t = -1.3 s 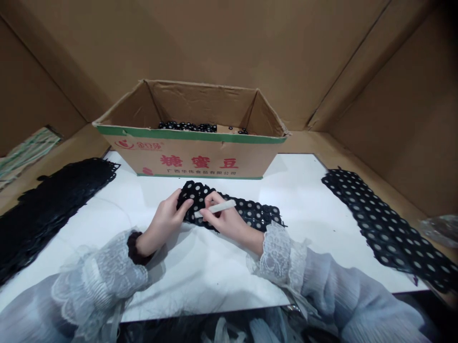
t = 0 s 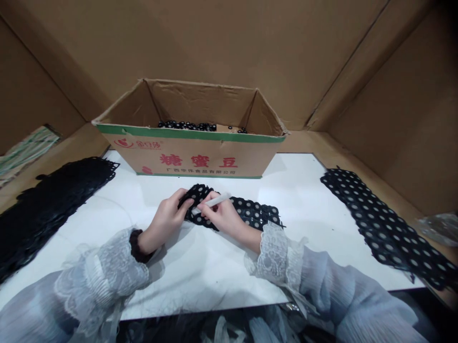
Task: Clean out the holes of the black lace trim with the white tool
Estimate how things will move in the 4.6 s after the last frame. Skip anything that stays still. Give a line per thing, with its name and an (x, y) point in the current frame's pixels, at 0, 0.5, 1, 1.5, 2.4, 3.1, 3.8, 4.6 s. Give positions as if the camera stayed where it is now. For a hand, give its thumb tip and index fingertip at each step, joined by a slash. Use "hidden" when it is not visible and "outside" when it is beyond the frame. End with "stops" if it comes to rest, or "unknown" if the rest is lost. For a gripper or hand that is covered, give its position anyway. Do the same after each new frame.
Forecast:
black lace trim strip: (230, 210) (228, 208) (228, 206) (227, 205) (225, 205) (225, 206) (213, 202) (214, 201)
white pen-shaped tool: (213, 202) (217, 203) (217, 210) (214, 213) (209, 243) (205, 244) (206, 244) (210, 223)
left hand: (192, 199)/(191, 201) (189, 196)/(185, 199) (188, 196)/(187, 196) (189, 194)/(186, 197) (187, 195)/(185, 197) (187, 194)/(185, 195) (178, 186)/(176, 189) (179, 205)/(181, 193)
right hand: (198, 204)/(204, 206) (203, 201)/(208, 207) (199, 214)/(204, 216) (194, 222)/(203, 219) (194, 232)/(201, 232) (197, 228)/(198, 233) (190, 231)/(198, 231) (197, 218)/(200, 211)

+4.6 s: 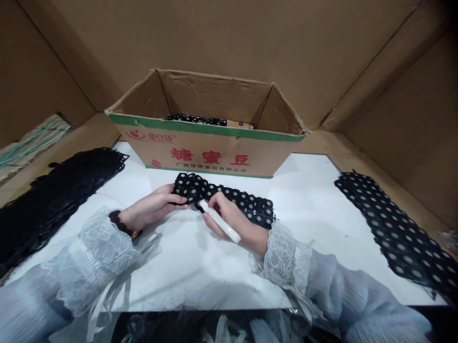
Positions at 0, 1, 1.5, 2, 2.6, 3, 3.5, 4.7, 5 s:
white pen-shaped tool: (220, 222) (214, 232) (208, 233) (210, 234) (205, 233) (198, 231) (205, 219) (209, 188) (206, 190)
left hand: (189, 201)/(191, 189) (184, 206)/(180, 199) (184, 204)/(177, 199) (188, 198)/(182, 195) (186, 197)/(186, 186) (186, 199)/(184, 190) (188, 196)/(183, 189) (181, 207)/(184, 203) (182, 206)/(183, 205)
right hand: (207, 215)/(211, 208) (199, 223)/(198, 217) (197, 219)/(199, 218) (196, 223)/(199, 221) (191, 223)/(197, 221) (192, 214)/(193, 217) (191, 213)/(196, 215) (195, 194)/(197, 200) (192, 198)/(198, 207)

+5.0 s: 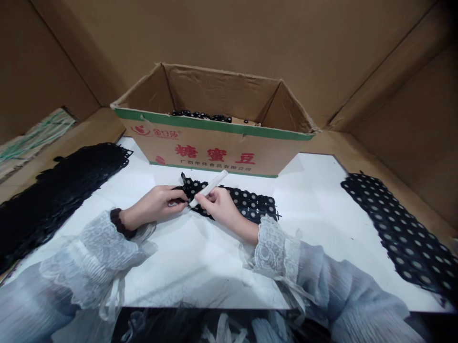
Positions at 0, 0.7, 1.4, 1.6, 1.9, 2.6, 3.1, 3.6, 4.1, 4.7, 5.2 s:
white pen-shaped tool: (210, 188) (215, 186) (216, 186) (217, 185) (216, 185) (214, 186) (218, 184) (216, 185) (215, 186) (214, 224) (219, 210)
right hand: (196, 195)/(201, 204) (201, 190)/(203, 196) (201, 190)/(202, 197) (202, 188)/(205, 198) (202, 187)/(205, 198) (200, 189)/(204, 202) (205, 183)/(207, 193) (202, 185)/(202, 192) (203, 189)/(203, 194) (204, 223)/(193, 218) (208, 213)/(205, 212)

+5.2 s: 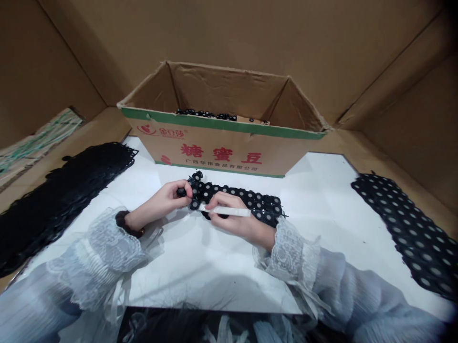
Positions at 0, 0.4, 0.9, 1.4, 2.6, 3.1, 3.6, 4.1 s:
black lace trim strip: (233, 203) (232, 202) (227, 205) (237, 210) (242, 210) stops
white pen-shaped tool: (226, 211) (227, 205) (231, 198) (249, 204) (253, 189) (254, 189) (254, 188) (248, 184)
left hand: (192, 201)/(189, 198) (192, 196)/(191, 192) (189, 189)/(196, 178) (209, 188)/(217, 185) (213, 178)/(222, 168) (222, 182)/(226, 170) (220, 181)/(224, 169) (224, 183)/(219, 171)
right hand: (214, 214)/(211, 213) (214, 207)/(210, 206) (220, 194)/(222, 195) (238, 197)/(239, 206) (244, 183)/(241, 198) (245, 183)/(243, 197) (245, 182)/(243, 197) (241, 179)/(244, 190)

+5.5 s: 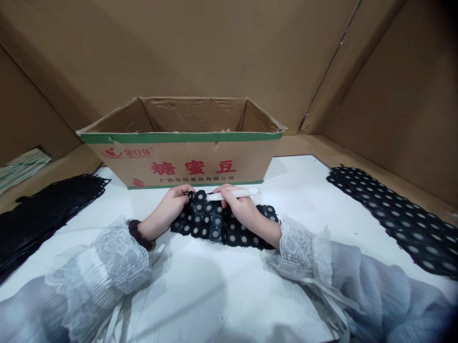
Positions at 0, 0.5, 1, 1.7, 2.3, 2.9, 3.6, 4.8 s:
left hand: (190, 202)/(195, 199) (189, 201)/(195, 195) (189, 186)/(194, 193) (202, 200)/(199, 204) (199, 196)/(196, 204) stops
right hand: (222, 190)/(228, 207) (224, 187)/(226, 205) (222, 189)/(225, 208) (218, 193)/(223, 212) (216, 195)/(220, 211) (217, 192)/(224, 204) (217, 193)/(222, 211) (214, 196)/(224, 210)

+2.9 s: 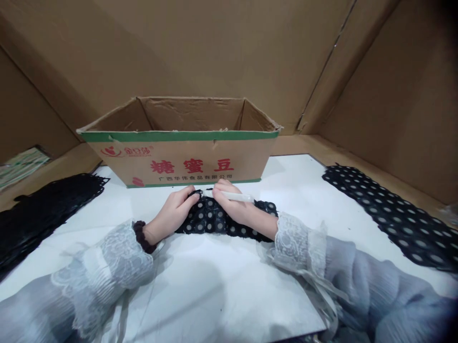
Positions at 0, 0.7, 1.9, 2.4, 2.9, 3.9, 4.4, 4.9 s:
white pen-shaped tool: (230, 196) (230, 195) (227, 199) (230, 197) (225, 206) (232, 197) (224, 201) (230, 199)
right hand: (216, 189)/(222, 201) (216, 190)/(221, 208) (213, 194)/(222, 207) (216, 192)/(220, 207) (210, 196)/(214, 202) (220, 194)/(225, 209) (212, 195)/(216, 204) (217, 199)/(223, 212)

